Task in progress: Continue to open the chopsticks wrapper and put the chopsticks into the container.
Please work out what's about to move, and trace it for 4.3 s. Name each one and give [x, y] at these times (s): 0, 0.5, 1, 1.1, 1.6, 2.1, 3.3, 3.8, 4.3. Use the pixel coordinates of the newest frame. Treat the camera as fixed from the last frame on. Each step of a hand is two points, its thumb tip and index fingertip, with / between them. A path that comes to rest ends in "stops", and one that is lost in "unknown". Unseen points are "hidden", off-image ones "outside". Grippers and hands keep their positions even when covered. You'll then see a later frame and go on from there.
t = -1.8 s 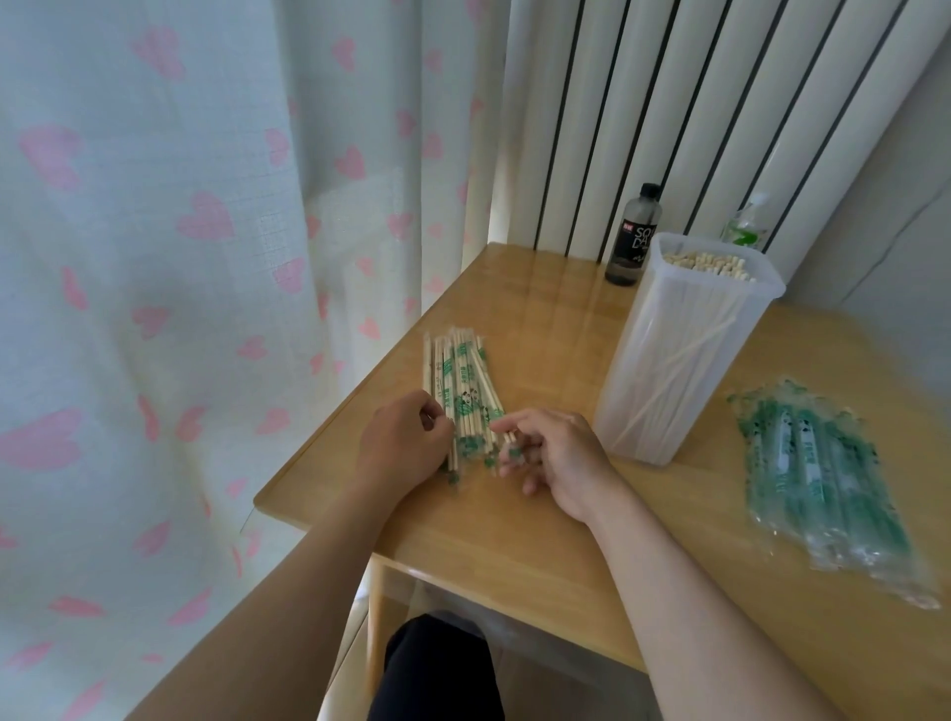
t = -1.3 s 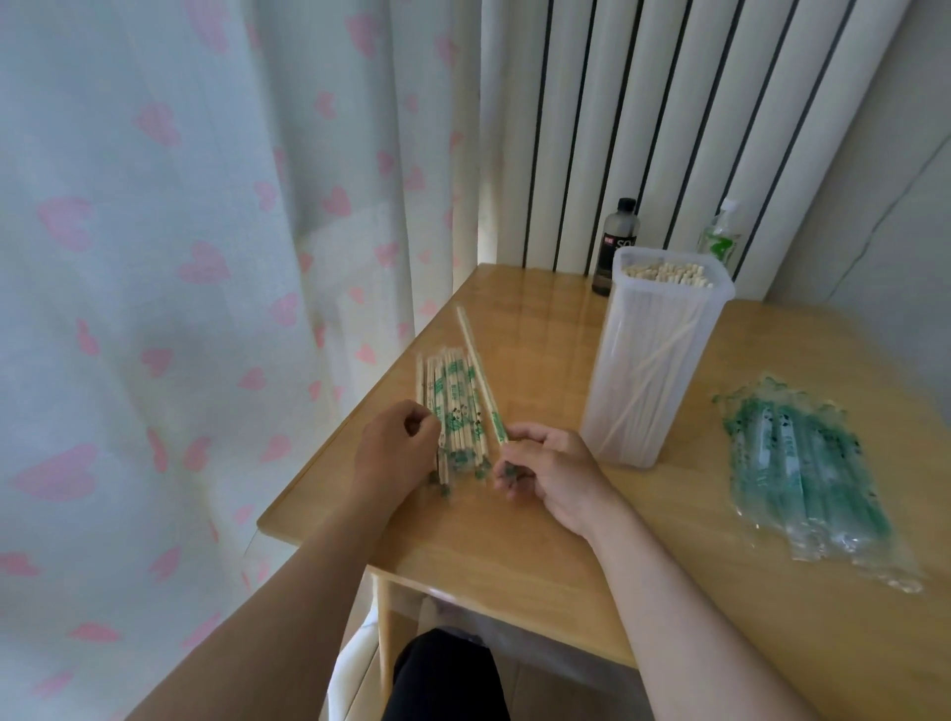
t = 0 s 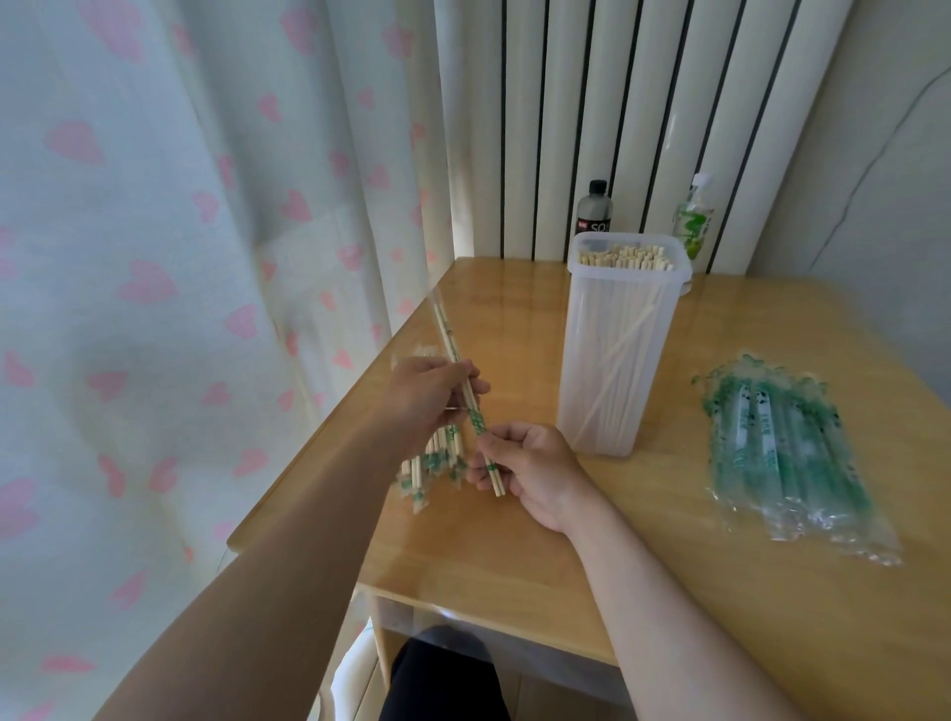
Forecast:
pair of wooden chopsticks: [470, 401] [478, 416] [448, 380] [450, 384] [464, 392] [554, 395] [719, 168] [635, 259] [607, 342]
clear green-printed chopstick wrapper: [464, 384] [466, 380] [421, 350] [407, 341] [387, 349] [446, 370] [530, 233] [522, 256] [523, 268]
left hand: [470, 367]/[475, 384] [475, 371]/[476, 389] [427, 344]/[424, 357] [415, 338]/[417, 347] [395, 347]/[394, 359] [460, 366]/[460, 374] [534, 265]/[538, 271] [529, 278]/[528, 288] [528, 291]/[532, 303]
right hand: [475, 442]/[476, 448] [478, 440]/[477, 445] [487, 434]/[477, 436] [491, 431]/[478, 434] [508, 421]/[503, 409] [615, 402]/[602, 404] [824, 66]/[825, 74] [657, 195]/[663, 210] [629, 243]/[622, 249]

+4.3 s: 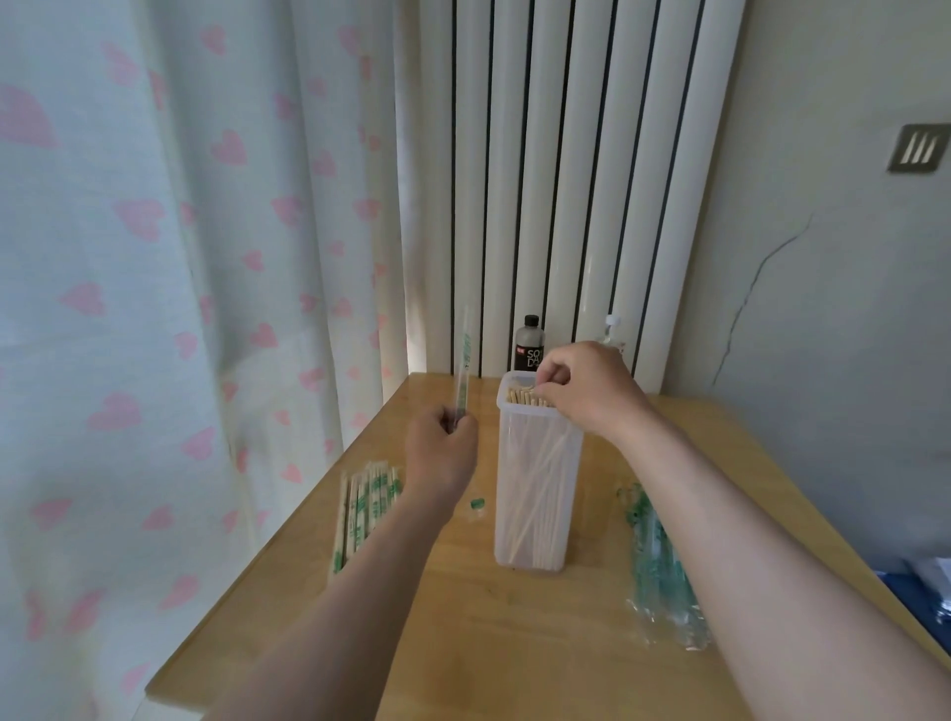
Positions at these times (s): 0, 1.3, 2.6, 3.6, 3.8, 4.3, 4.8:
clear green-printed chopstick wrapper: [461, 401] [686, 503] [669, 562] hidden hidden hidden hidden
left hand: [465, 420]/[467, 431] [694, 478]/[711, 485] [694, 508]/[695, 506] [343, 548]/[350, 549] [332, 550]/[339, 543] [334, 553]/[330, 534] [320, 546]/[348, 544]
right hand: [544, 384]/[538, 388] [786, 555]/[779, 560] [788, 563]/[777, 561] [425, 574]/[415, 586] [420, 568]/[416, 584] [420, 573]/[415, 584] [426, 574]/[416, 585]

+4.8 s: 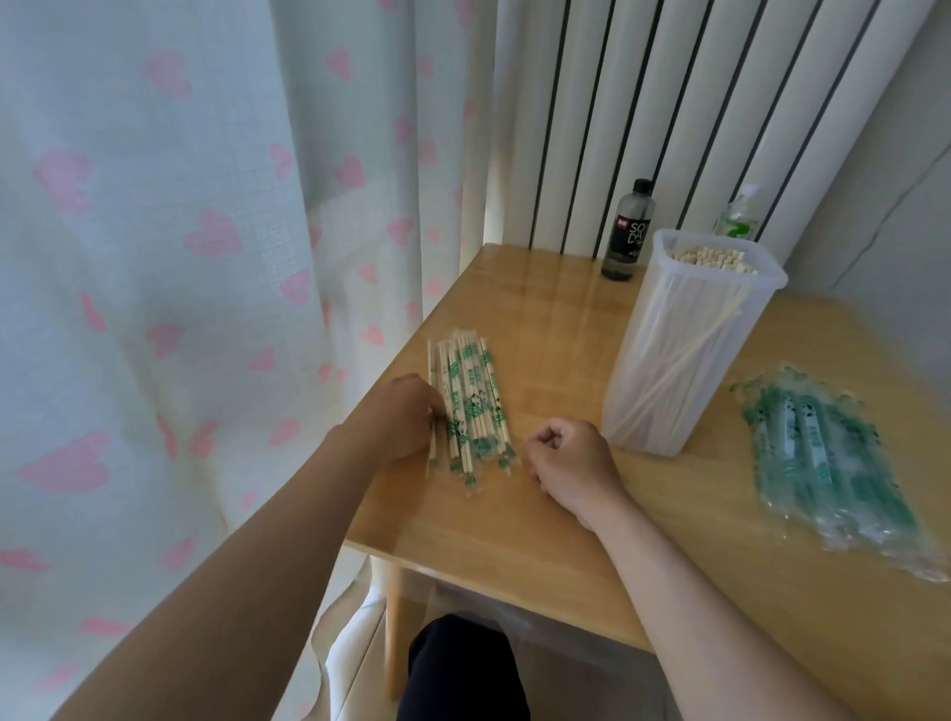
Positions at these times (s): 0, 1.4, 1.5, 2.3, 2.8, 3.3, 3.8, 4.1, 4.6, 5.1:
pair of wooden chopsticks: [432, 401] [753, 382] [758, 384] [803, 392] [775, 396] [855, 421] [859, 422] [851, 299] [788, 194] [677, 323]
clear green-printed chopstick wrapper: [432, 401] [729, 386] [734, 387] [709, 395] [663, 402] [672, 390] [729, 322] [728, 229] [632, 232] [620, 254]
left hand: [421, 407]/[446, 409] [769, 387]/[722, 401] [760, 385]/[723, 403] [729, 396]/[691, 409] [778, 398]/[753, 399] [777, 392]/[736, 399] [796, 300]/[764, 340] [744, 215]/[770, 235] [644, 220]/[663, 225] [630, 237]/[656, 243]
right hand: [535, 446]/[525, 455] [800, 366]/[769, 369] [830, 367]/[801, 368] [804, 382]/[775, 385] [807, 377]/[777, 387] [948, 415]/[897, 415] outside/[921, 423] outside/[919, 281] [832, 124]/[819, 165] [701, 200]/[707, 201]

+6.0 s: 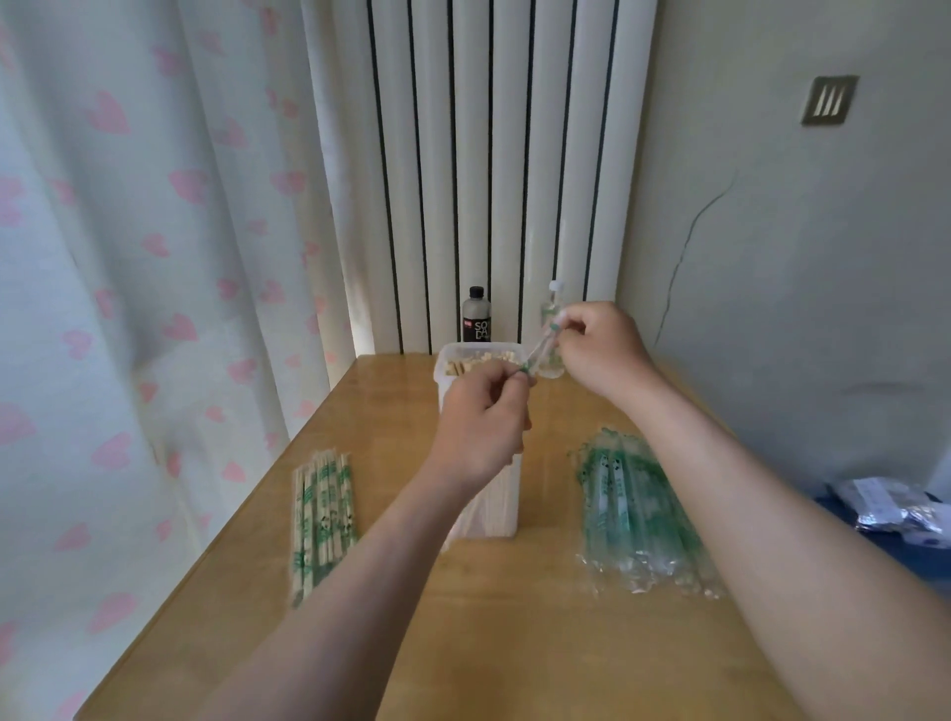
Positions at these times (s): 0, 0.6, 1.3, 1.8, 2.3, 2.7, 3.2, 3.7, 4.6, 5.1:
clear green-printed chopstick wrapper: [513, 384] [601, 459] [597, 497] [602, 502] hidden hidden hidden hidden hidden hidden
pair of wooden chopsticks: hidden hidden [297, 533] [297, 533] [297, 533] [297, 533] [297, 533] [292, 535] [283, 534] [366, 463]
clear green-printed chopstick wrapper: hidden hidden [297, 533] [297, 533] [297, 533] [297, 533] [297, 533] [292, 535] [283, 534] [366, 463]
left hand: [514, 376]/[531, 390] [606, 435]/[607, 432] [602, 448]/[605, 453] [603, 459]/[600, 455] [467, 503]/[472, 514] [284, 554]/[285, 566] [312, 545]/[283, 577] [295, 541]/[283, 572] [289, 527]/[312, 516] [365, 416]/[362, 446]
right hand: [570, 332]/[542, 343] [721, 499]/[704, 498] [718, 496]/[706, 486] [727, 511]/[705, 497] [531, 496]/[515, 499] [384, 545]/[366, 548] [377, 549]/[360, 555] [377, 553]/[359, 559] [377, 550]/[362, 559] [365, 528]/[359, 549]

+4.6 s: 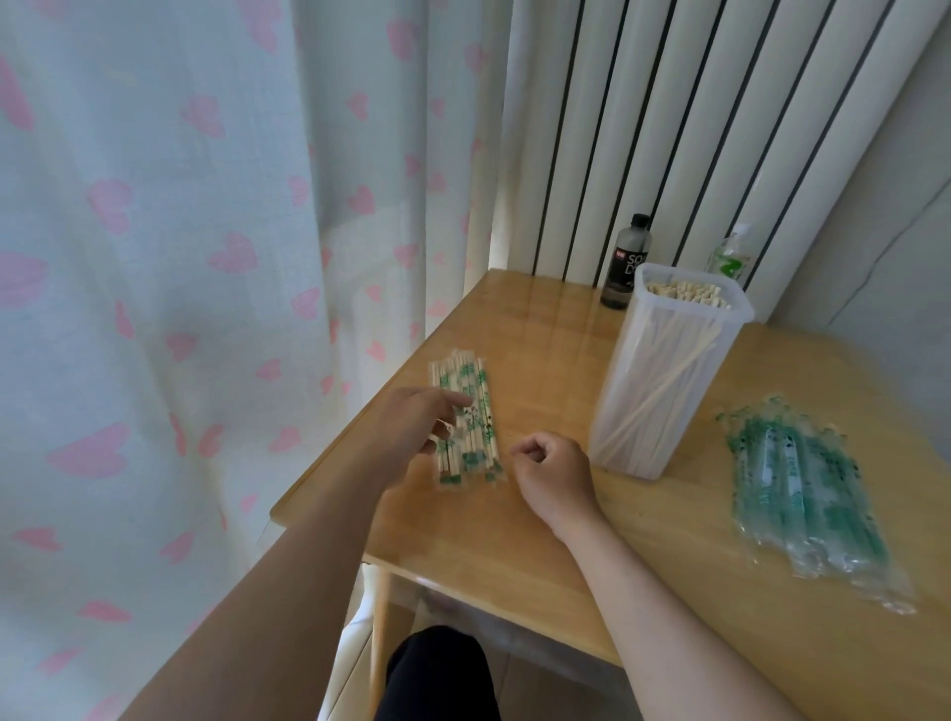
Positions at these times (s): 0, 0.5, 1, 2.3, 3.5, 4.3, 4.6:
pair of wooden chopsticks: [440, 416] [537, 369] [587, 369] [817, 439] [828, 424] [770, 215] [676, 305]
clear green-printed chopstick wrapper: [440, 416] [537, 369] [581, 383] [694, 440] [621, 353] [608, 281] [591, 295]
left hand: [449, 411]/[471, 407] [560, 320]/[546, 350] [609, 364]/[606, 389] [746, 437]/[740, 463] [668, 345]/[662, 369] [631, 257]/[645, 271] [611, 267]/[626, 278]
right hand: [522, 455]/[507, 459] [526, 431]/[515, 449] [557, 421]/[550, 439] [852, 431]/[839, 428] [878, 415]/[871, 429] [800, 181]/[796, 205] [719, 207]/[717, 226]

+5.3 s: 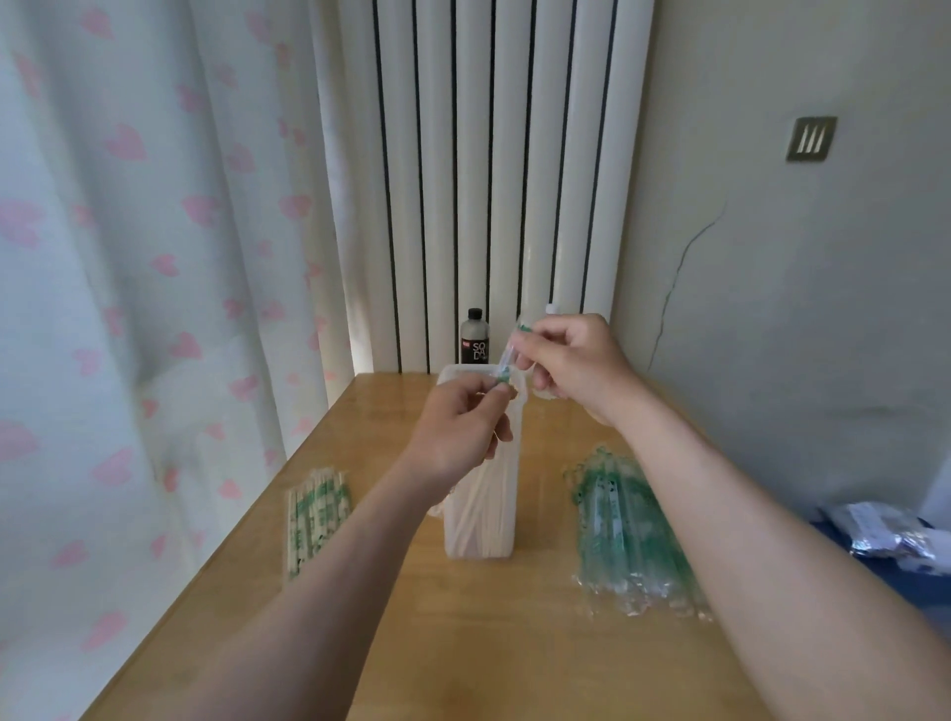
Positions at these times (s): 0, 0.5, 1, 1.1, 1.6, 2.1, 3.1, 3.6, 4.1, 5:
clear green-printed chopstick wrapper: [486, 404] [594, 471] [596, 517] [595, 520] [597, 522] hidden hidden hidden hidden hidden
wrapped pair of chopsticks: hidden hidden hidden hidden hidden hidden [329, 530] [339, 532] [348, 530] [366, 502]
left hand: [504, 384]/[513, 400] [604, 455]/[607, 470] [613, 478]/[605, 477] [615, 481]/[604, 479] [614, 476]/[605, 489] [591, 484]/[599, 495] [293, 575]/[294, 582] [294, 570]/[294, 577] [292, 571]/[294, 576] [301, 539]/[306, 562]
right hand: [514, 334]/[516, 358] [687, 414]/[676, 436] [711, 519]/[731, 546] [711, 519]/[732, 546] [714, 521]/[737, 546] [653, 489]/[663, 518] [327, 588]/[355, 587] [365, 568]/[362, 580] [354, 578]/[366, 562] [371, 549]/[367, 556]

